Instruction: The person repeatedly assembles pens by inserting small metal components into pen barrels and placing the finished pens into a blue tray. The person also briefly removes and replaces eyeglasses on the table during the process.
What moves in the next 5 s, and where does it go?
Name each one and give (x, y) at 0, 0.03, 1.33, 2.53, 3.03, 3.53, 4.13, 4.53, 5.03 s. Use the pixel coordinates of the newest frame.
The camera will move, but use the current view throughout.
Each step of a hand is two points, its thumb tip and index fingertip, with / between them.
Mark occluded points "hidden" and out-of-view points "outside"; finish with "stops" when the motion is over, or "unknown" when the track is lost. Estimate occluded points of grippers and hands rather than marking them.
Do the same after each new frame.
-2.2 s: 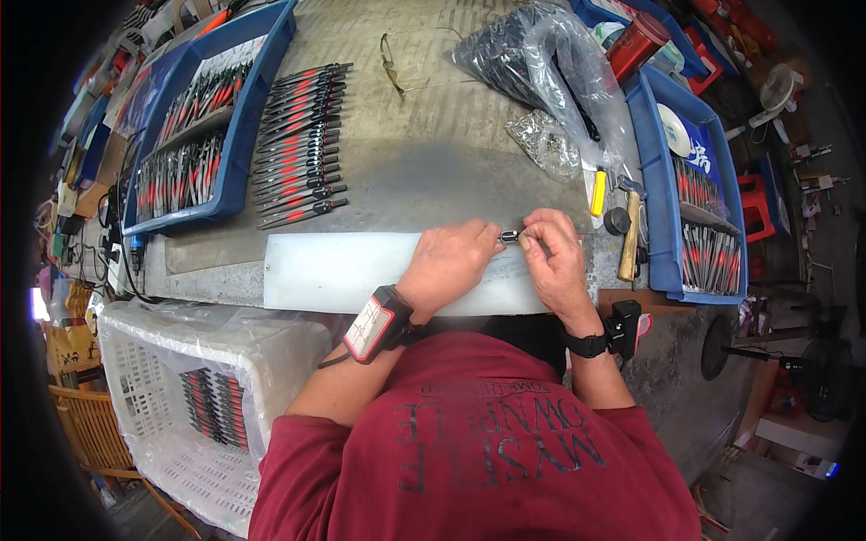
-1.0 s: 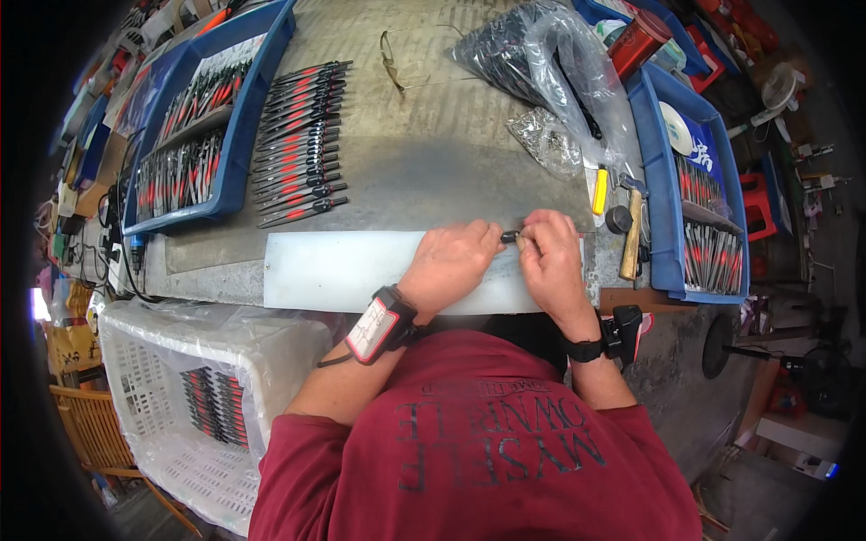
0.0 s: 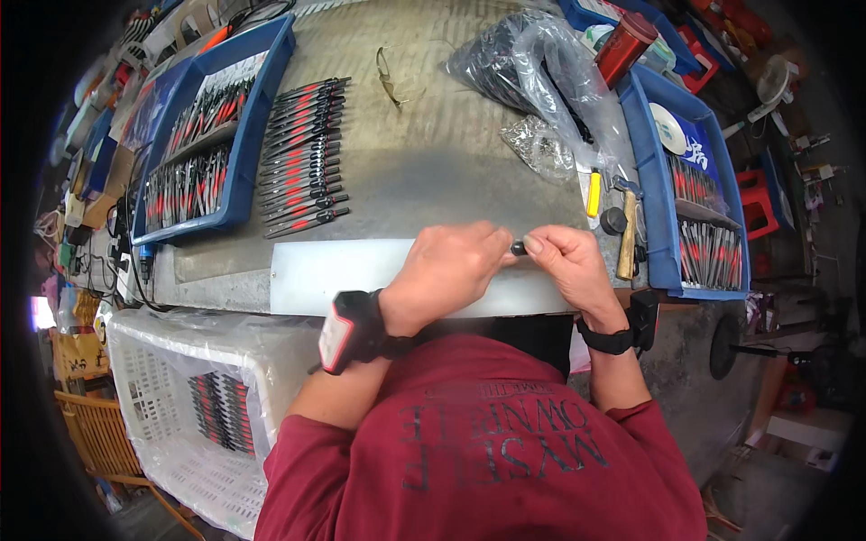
black and red pen-like assembly: (514, 249) (516, 250) (512, 258) (528, 264) (505, 263) (501, 264) (513, 270) (511, 272) (397, 154)
left hand: (506, 256)/(498, 247) (508, 258)/(501, 247) (510, 269)/(492, 262) (522, 264)/(504, 269) (518, 270)/(493, 273) (516, 270)/(490, 272) (513, 261)/(485, 274) (516, 271)/(479, 277) (397, 170)/(388, 148)
right hand: (524, 242)/(522, 250) (527, 242)/(523, 251) (524, 254)/(519, 257) (533, 275)/(527, 255) (525, 272)/(526, 260) (521, 276)/(522, 264) (519, 280)/(521, 267) (521, 284)/(520, 272) (527, 261)/(524, 247)

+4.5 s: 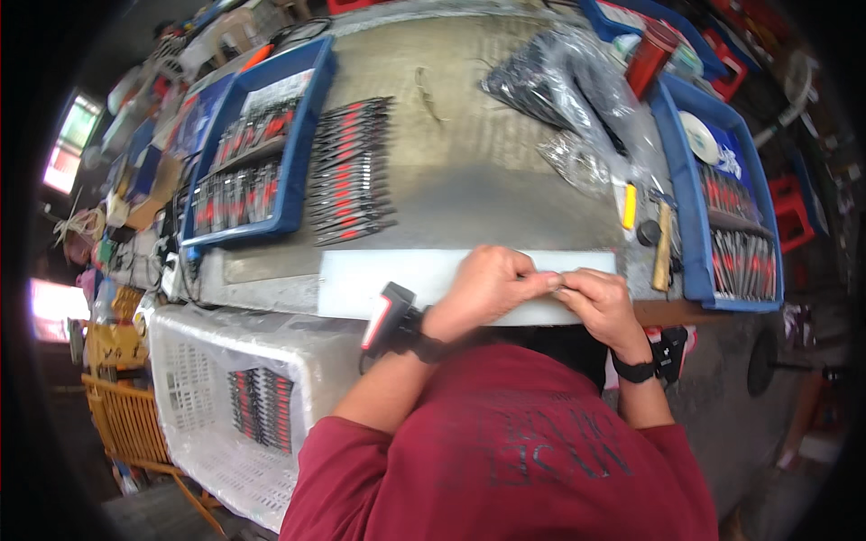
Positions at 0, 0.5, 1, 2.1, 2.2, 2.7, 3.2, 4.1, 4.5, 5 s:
black and red pen-like assembly: (549, 283) (441, 170) (365, 154) hidden hidden hidden hidden hidden hidden hidden
left hand: (554, 281)/(519, 287) (441, 185)/(432, 164) (362, 163)/(357, 158) (320, 115)/(313, 106) (300, 115)/(293, 108) (281, 187)/(275, 186) (280, 176)/(274, 183) (488, 124)/(482, 116) (599, 230)/(598, 219) (606, 240)/(605, 236)
right hand: (559, 294)/(557, 283) (565, 273)/(563, 259) (565, 272)/(563, 260) (572, 272)/(567, 260) (573, 272)/(567, 260) (574, 270)/(568, 258) (579, 267)/(572, 255) (617, 228)/(611, 210) (635, 226)/(627, 212) (621, 255)/(614, 246)

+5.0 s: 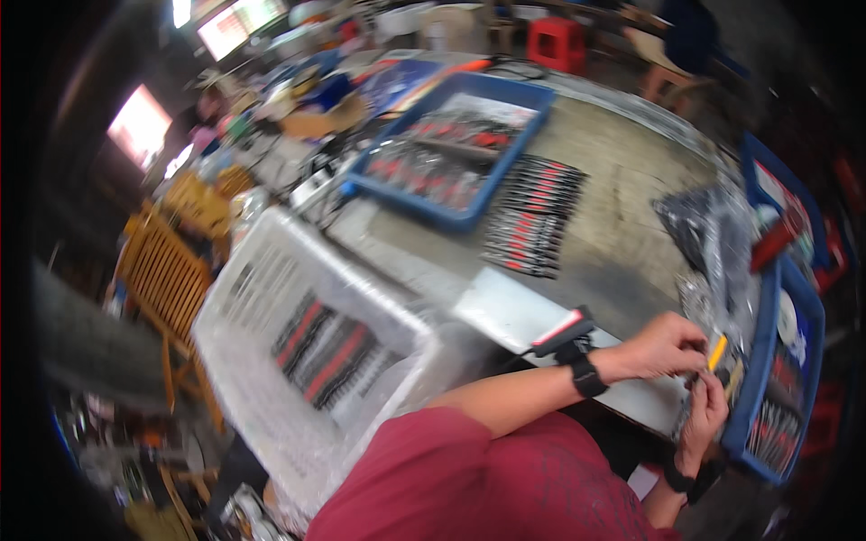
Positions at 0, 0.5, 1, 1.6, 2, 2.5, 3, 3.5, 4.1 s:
black and red pen half with metal tip: hidden (682, 362) (657, 341) (644, 347) (646, 350) (661, 376) (654, 377) stops
black and red pen half with metal tip: hidden hidden hidden hidden (774, 408) (687, 388) (656, 385) stops
left hand: (700, 364)/(699, 361) (683, 356)/(677, 361) (662, 328)/(662, 330) (651, 332)/(648, 336) (652, 336)/(650, 338) (668, 366)/(665, 371) (665, 362)/(659, 373) (662, 370)/(663, 374) (662, 372)/(661, 378)
right hand: (697, 384)/(694, 375) (688, 388)/(687, 383) (773, 412)/(774, 409) (753, 425)/(751, 423) (771, 412)/(772, 412) (679, 391)/(686, 383) (653, 390)/(651, 384) stops

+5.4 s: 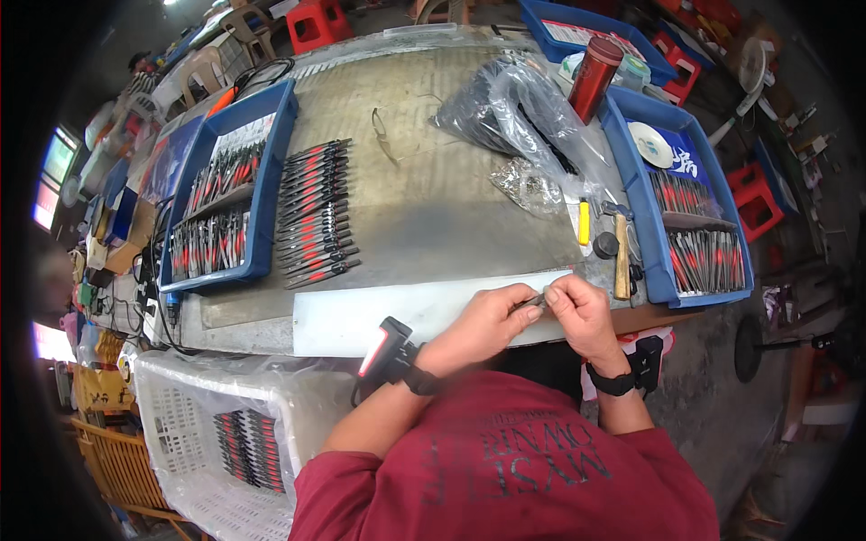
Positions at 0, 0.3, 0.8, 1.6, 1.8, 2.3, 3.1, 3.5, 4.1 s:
black and red pen half with metal tip: (525, 304) (535, 291) (526, 288) (510, 287) (510, 288) (510, 290) stops
black and red pen half with metal tip: (529, 300) (536, 286) (527, 280) (510, 281) (511, 281) (511, 283) stops
black plastic cap with stem: hidden hidden hidden hidden hidden hidden (582, 199) (570, 252) (573, 269)
left hand: (536, 316)/(534, 305) (531, 304)/(527, 289) (526, 300)/(522, 284) (506, 292)/(498, 285) (507, 295)/(499, 288) (506, 298)/(498, 291) (508, 295)/(497, 290) (509, 294)/(505, 280) (511, 301)/(504, 288)
right hand: (547, 292)/(551, 299) (549, 278)/(548, 293) (539, 276)/(541, 291) (564, 192)/(565, 187) (570, 175)/(567, 166) (556, 188)/(556, 158) (569, 196)/(571, 189) (558, 260)/(559, 241) (557, 275)/(554, 255)

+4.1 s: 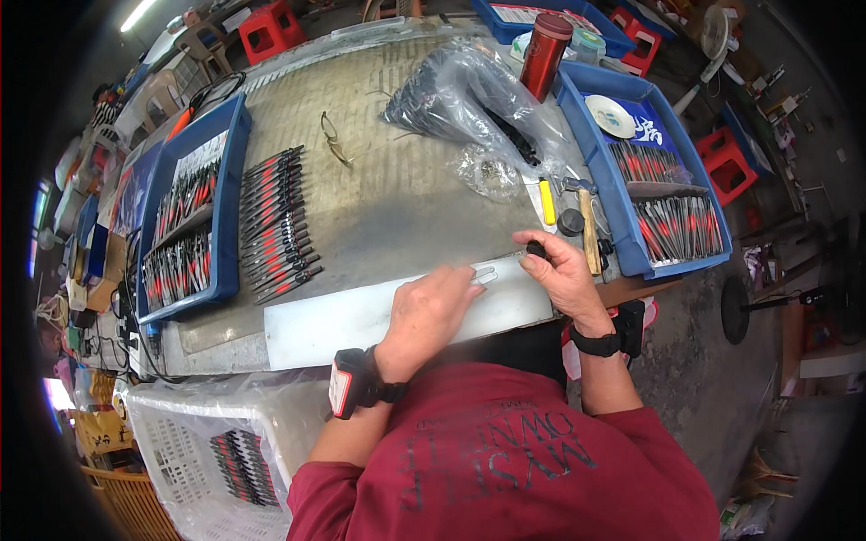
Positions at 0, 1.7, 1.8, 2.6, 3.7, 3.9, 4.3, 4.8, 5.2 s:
black and red pen half with metal tip: (480, 280) (485, 298) (484, 298) (485, 298) (486, 293) (485, 292) (488, 298) (473, 286) (474, 290)
black and red pen half with metal tip: (480, 272) (485, 291) (485, 292) (486, 292) (488, 288) (486, 287) (489, 293) (473, 280) (474, 284)
black plastic cap with stem: (537, 250) (516, 289) (516, 289) (516, 287) hidden hidden hidden (503, 286) (507, 283)
left hand: (476, 291)/(467, 278) (478, 308)/(470, 295) (479, 308)/(470, 296) (475, 312)/(468, 295) (480, 305)/(478, 286) (478, 304)/(475, 287) (483, 308)/(478, 295) (469, 297)/(455, 294) (471, 299)/(456, 298)
right hand: (521, 259)/(516, 238) (516, 301)/(510, 281) (516, 301)/(510, 281) (516, 297)/(511, 281) (498, 298)/(499, 296) (501, 296)/(500, 293) (499, 290)/(500, 295) (518, 286)/(518, 267) (510, 292)/(514, 280)

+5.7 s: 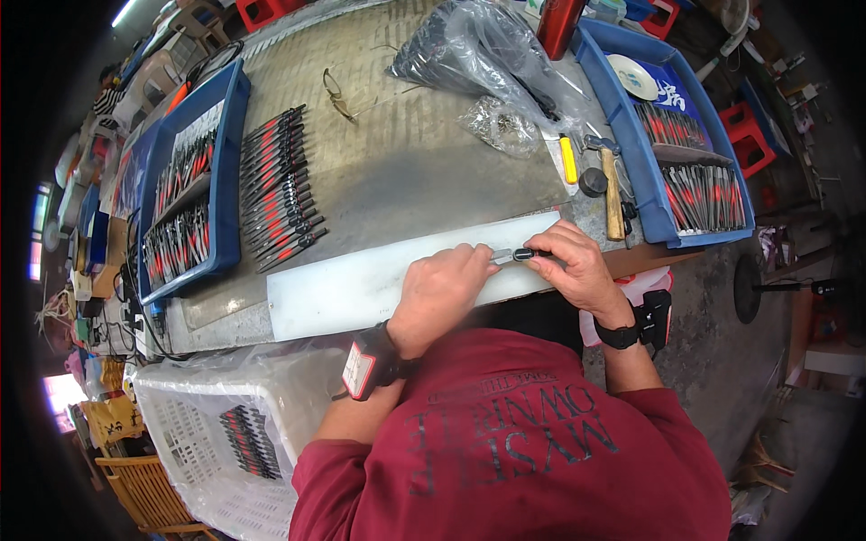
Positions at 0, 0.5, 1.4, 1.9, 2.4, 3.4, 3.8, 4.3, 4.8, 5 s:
black plastic cap with stem: (526, 253) (523, 263) (519, 269) (520, 260) (516, 262) (499, 238) stops
left hand: (494, 270)/(478, 263) (492, 279)/(488, 265) (502, 284)/(497, 269) (500, 277)/(498, 258) (496, 277)/(496, 258) (481, 253)/(470, 251) (483, 256)/(476, 245) stops
right hand: (531, 263)/(530, 246) (526, 269)/(527, 255) (529, 276)/(527, 261) (527, 270)/(526, 250) (526, 267)/(522, 251) (548, 164)/(547, 158) (516, 134)/(516, 130) stops

